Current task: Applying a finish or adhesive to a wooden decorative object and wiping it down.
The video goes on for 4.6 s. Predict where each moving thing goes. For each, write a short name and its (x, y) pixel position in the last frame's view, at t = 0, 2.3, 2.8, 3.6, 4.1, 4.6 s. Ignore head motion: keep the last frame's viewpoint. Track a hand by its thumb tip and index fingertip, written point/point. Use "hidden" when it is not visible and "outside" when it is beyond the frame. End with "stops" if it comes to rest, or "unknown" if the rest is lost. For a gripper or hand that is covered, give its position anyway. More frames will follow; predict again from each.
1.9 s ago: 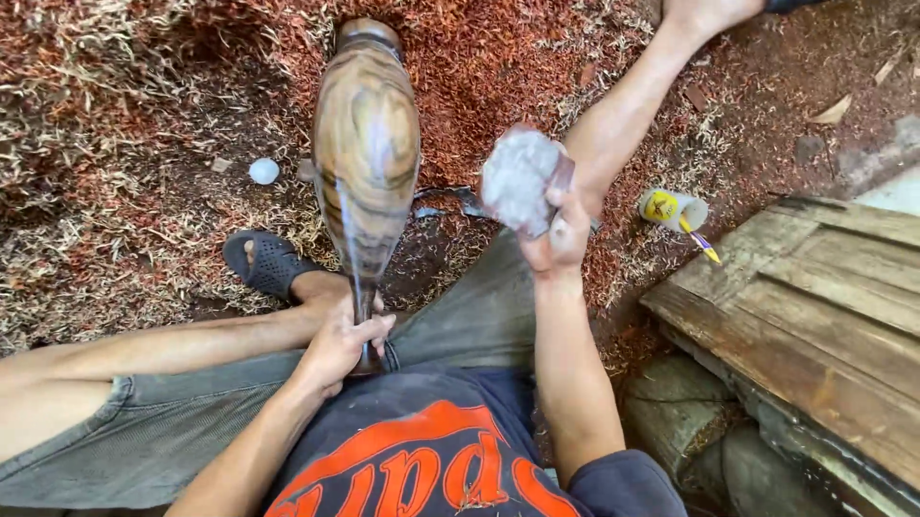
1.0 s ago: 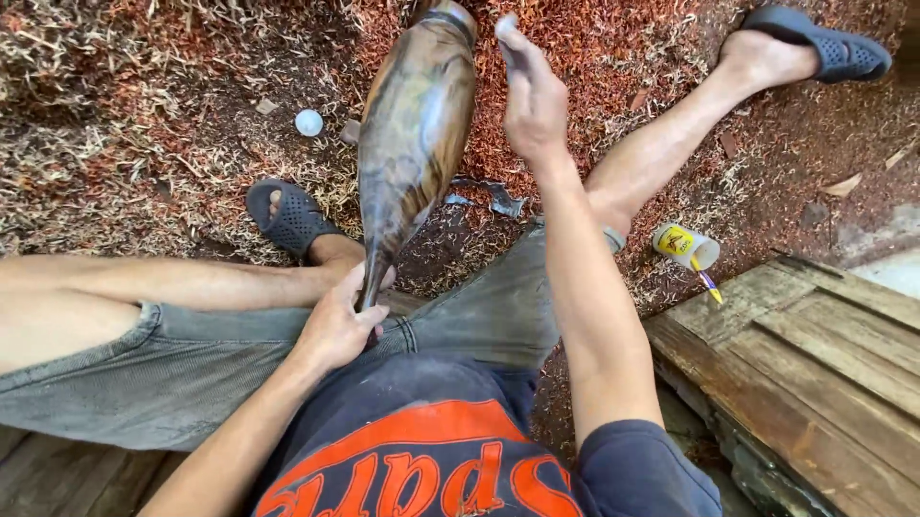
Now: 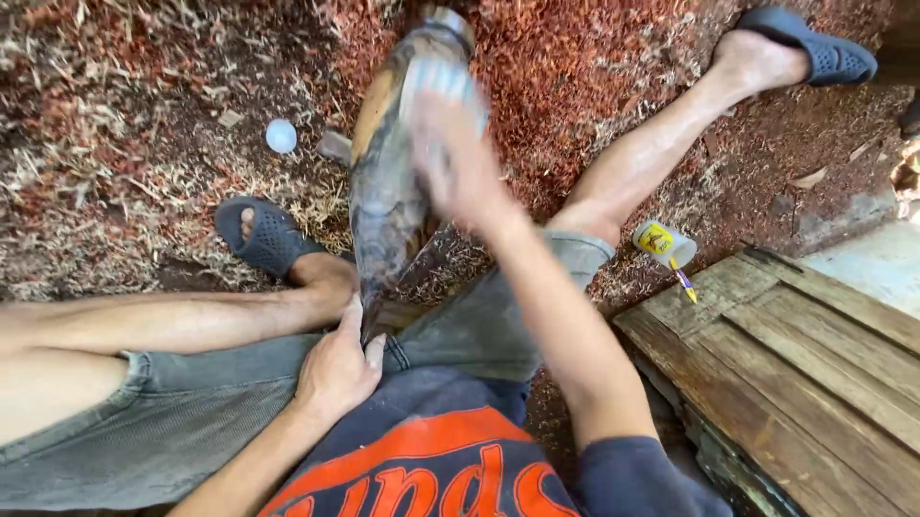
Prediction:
wooden vase: (398, 165) (462, 202) (444, 184) (443, 174) stops
blue-and-white sandpaper piece: (443, 98) (485, 250) (464, 264) (485, 255) (488, 263) (476, 221)
left hand: (379, 338)/(350, 290) (493, 264)/(510, 229) (469, 278)/(501, 236) (468, 262)/(498, 240) (477, 267)/(512, 239) (478, 224)/(500, 188)
right hand: (426, 147)/(416, 122) (468, 341)/(482, 309) (461, 342)/(474, 302) (469, 337)/(482, 302) stops

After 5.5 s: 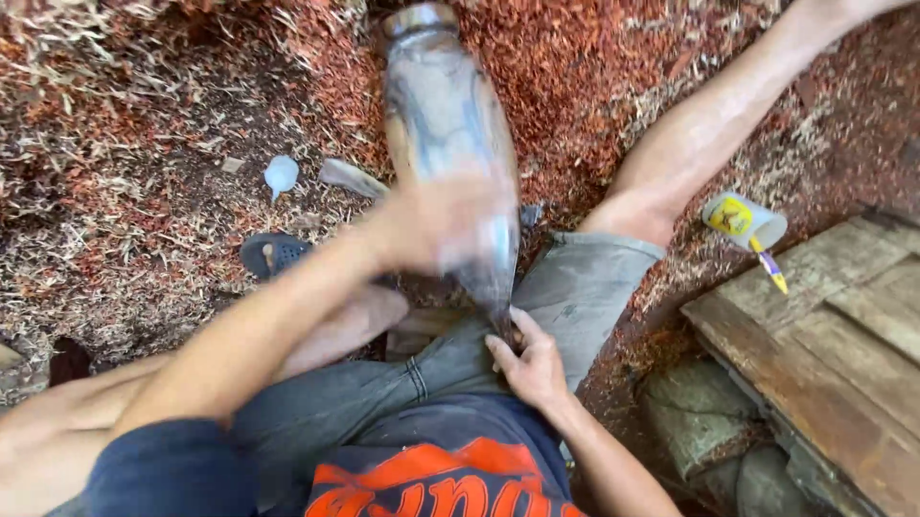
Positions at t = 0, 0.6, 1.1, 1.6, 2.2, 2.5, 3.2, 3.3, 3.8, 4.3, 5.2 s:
wooden vase: (456, 161) (472, 155) (450, 151) (445, 158) (443, 159) (441, 149) (454, 160) (446, 152) stops
blue-and-white sandpaper piece: (471, 215) (440, 83) (484, 236) (484, 270) (410, 83) (480, 287) (437, 89) (481, 247) (468, 253) (473, 246) (489, 266)
left hand: (478, 224)/(502, 181) (475, 140)/(481, 98) (484, 262)/(515, 217) (483, 290)/(509, 262) (457, 156)/(472, 121) (485, 322)/(503, 255) (487, 169)/(467, 100) (495, 250)/(485, 184) (471, 249)/(487, 227) (466, 245)/(490, 226) (492, 294)/(514, 244)

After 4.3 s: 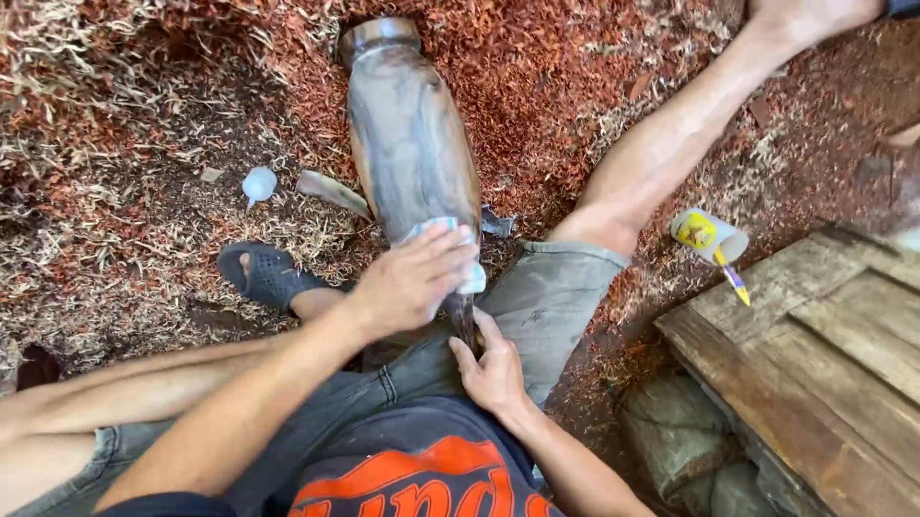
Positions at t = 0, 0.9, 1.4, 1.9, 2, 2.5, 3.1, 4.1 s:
wooden vase: (417, 165) (421, 163) (425, 167) (433, 149) (413, 169) (467, 196) (445, 152) (400, 151)
blue-and-white sandpaper piece: (446, 256) (460, 274) (450, 258) (415, 134) (358, 61) (441, 125) (430, 171) (447, 229)
left hand: (439, 255)/(462, 236) (464, 302)/(485, 253) (464, 272)/(473, 225) (429, 174)/(431, 153) (411, 105)/(406, 87) (486, 142)/(473, 98) (448, 207)/(471, 163) (448, 257)/(449, 228)
right hand: (455, 340)/(469, 306) (458, 339)/(467, 307) (464, 352)/(463, 334) (445, 295)/(444, 273) (453, 300)/(456, 275) (594, 226)/(590, 200) (435, 306)/(439, 289) (415, 320)/(417, 311)

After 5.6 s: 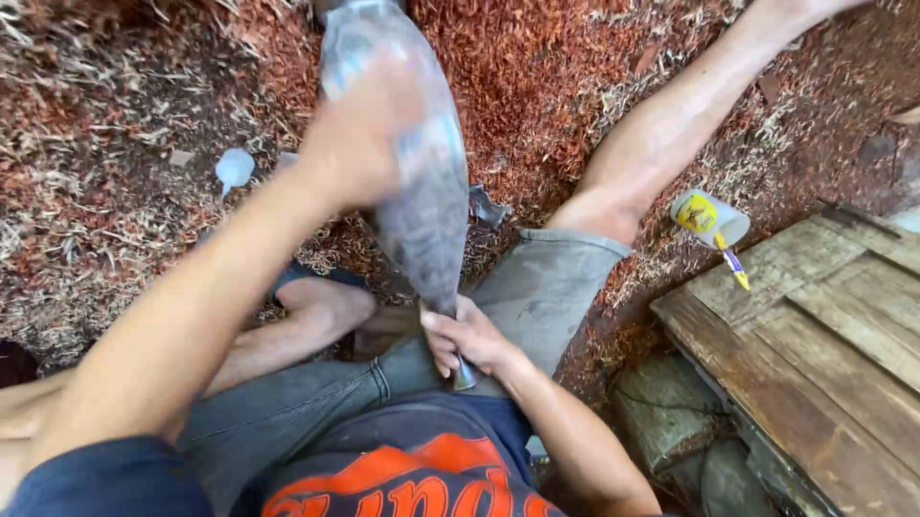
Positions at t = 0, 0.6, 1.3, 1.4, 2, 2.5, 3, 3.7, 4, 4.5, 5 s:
wooden vase: (407, 161) (404, 136) (406, 143) (408, 151) (400, 143) (403, 139) (401, 135) (413, 153) (403, 160) (412, 161) (397, 175)
blue-and-white sandpaper piece: (395, 112) (408, 147) (388, 161) (406, 79) (380, 185) (386, 219) (417, 231) (398, 101) (386, 126) (402, 79) (385, 68)
left hand: (436, 161)/(442, 114) (443, 207)/(443, 130) (424, 181)/(425, 134) (424, 112)/(404, 56) (402, 171)/(320, 104) (412, 193)/(324, 137) (435, 216)/(372, 152) (434, 173)/(443, 105) (418, 163)/(437, 117) (440, 135)/(455, 97) (435, 123)/(438, 82)
right hand: (421, 318)/(419, 316) (412, 305)/(431, 273) (412, 301)/(440, 254) (409, 299)/(440, 255) (404, 294)/(437, 256) (407, 297)/(435, 256) (406, 288)/(433, 247) (404, 299)/(435, 256) (405, 304)/(428, 268) (404, 313)/(420, 325) (481, 283)/(517, 232)

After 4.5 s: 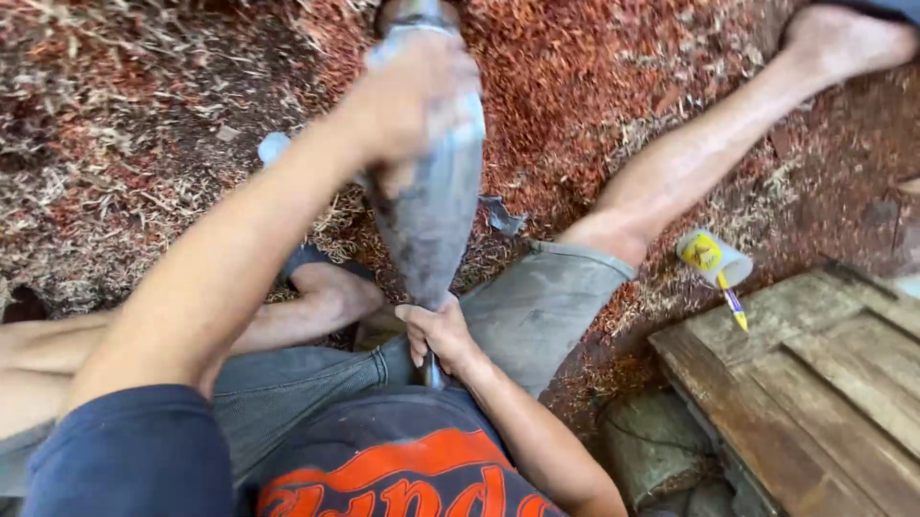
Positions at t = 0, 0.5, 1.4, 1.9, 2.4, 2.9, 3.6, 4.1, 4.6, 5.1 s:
wooden vase: (425, 165) (415, 170) (399, 162) (353, 155) (308, 165) (318, 149) (325, 155) (329, 154) (326, 164) (332, 167)
blue-and-white sandpaper piece: (431, 83) (419, 70) (429, 69) (390, 32) (364, 75) (393, 72) (402, 51) (425, 21) (369, 85) (296, 243)
left hand: (460, 138)/(477, 106) (457, 126)/(465, 90) (422, 317)/(422, 303) (300, 401)/(299, 318) (168, 374)/(175, 318) (164, 359)/(181, 316) (183, 377)/(193, 326) (194, 371)/(203, 321) (205, 376)/(208, 331) (224, 382)/(221, 338)
right hand: (400, 310)/(414, 323) (481, 283)/(519, 239) (415, 86)/(426, 34) (391, 67)/(372, 10) (323, 139)/(302, 98) (377, 111)/(382, 61) (394, 83)/(393, 56) (412, 78)/(400, 66) (343, 144)/(337, 136) (322, 255)/(311, 222)

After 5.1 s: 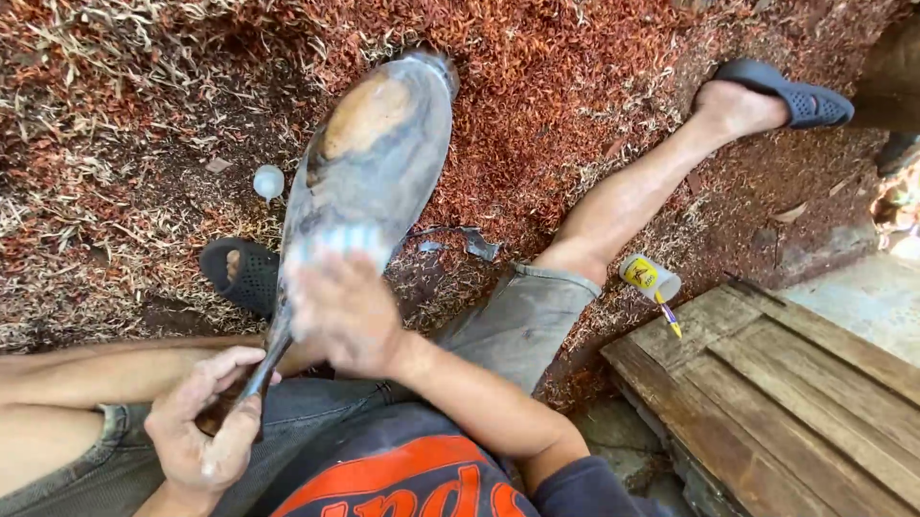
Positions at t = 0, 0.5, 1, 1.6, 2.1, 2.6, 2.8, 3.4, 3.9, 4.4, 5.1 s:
wooden vase: (359, 194) (372, 196) (378, 201) (380, 198) (382, 193) (383, 188) (376, 201) (382, 189) (355, 195) (361, 202) (390, 186)
blue-and-white sandpaper piece: (333, 258) (373, 243) (401, 174) (442, 113) (427, 183) (385, 243) (435, 104) (352, 225) (321, 276) (355, 204) (399, 252)
left hand: (251, 397)/(251, 353) (299, 402)/(304, 359) (304, 408)/(317, 366) (304, 399)/(318, 357) (303, 400)/(315, 357) (304, 403)/(318, 360) (302, 403)/(314, 358) (305, 403)/(319, 351) (325, 413)/(325, 363) (298, 420)/(312, 371) (310, 404)/(326, 358)
right hand: (355, 269)/(348, 239) (362, 272)/(377, 215) (395, 220)/(376, 190) (430, 155)/(433, 123) (415, 210)/(425, 168) (385, 257)/(370, 245) (434, 137)/(434, 114) (345, 265)/(336, 234) (327, 285)/(311, 242) (369, 225)/(349, 189) (395, 267)/(382, 233)

